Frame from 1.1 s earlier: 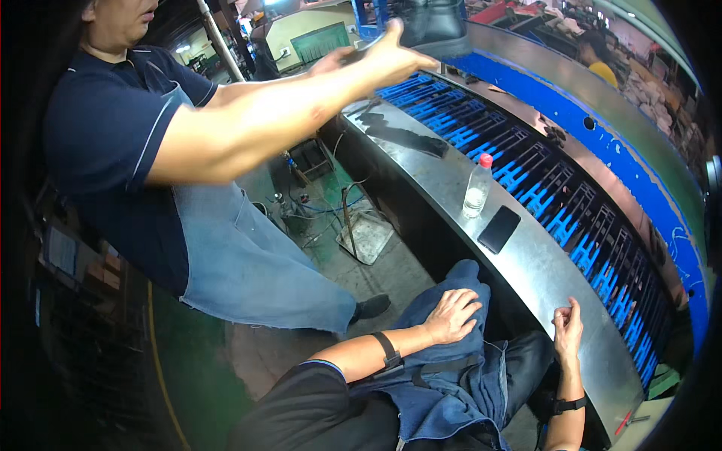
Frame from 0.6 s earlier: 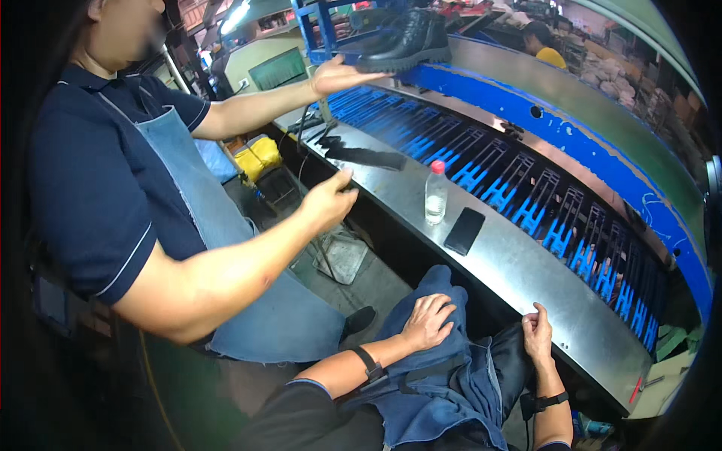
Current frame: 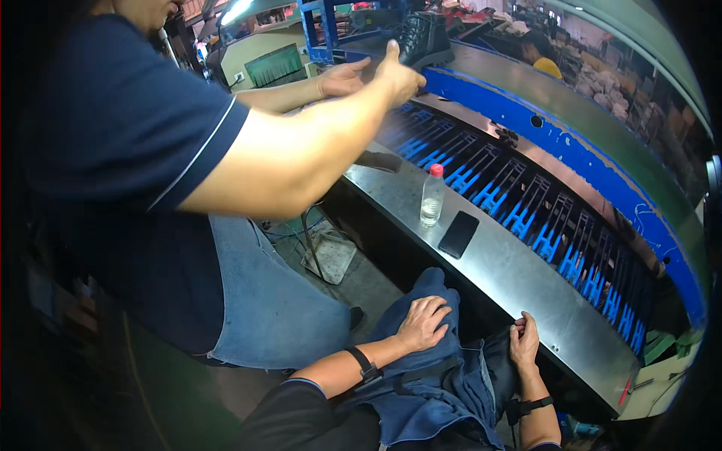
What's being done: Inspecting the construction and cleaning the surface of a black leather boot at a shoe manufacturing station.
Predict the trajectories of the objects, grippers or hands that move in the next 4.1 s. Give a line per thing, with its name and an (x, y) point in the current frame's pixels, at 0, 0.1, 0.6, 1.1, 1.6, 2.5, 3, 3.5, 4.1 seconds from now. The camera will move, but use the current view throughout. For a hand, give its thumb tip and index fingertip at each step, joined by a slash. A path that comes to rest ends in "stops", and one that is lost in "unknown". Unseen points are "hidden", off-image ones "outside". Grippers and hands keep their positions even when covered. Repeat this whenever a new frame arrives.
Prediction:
left hand: (446, 326)/(450, 308) (446, 326)/(450, 309) (446, 327)/(450, 308) (445, 326)/(449, 307) (445, 327)/(449, 308) (442, 327)/(445, 309) (444, 328)/(448, 309) (434, 318)/(437, 300) (438, 316)/(444, 297)
right hand: (514, 328)/(523, 313) (515, 329)/(524, 314) (515, 330)/(524, 315) (515, 330)/(524, 315) (515, 332)/(525, 316) (511, 330)/(522, 316) (520, 341)/(531, 327) outside outside

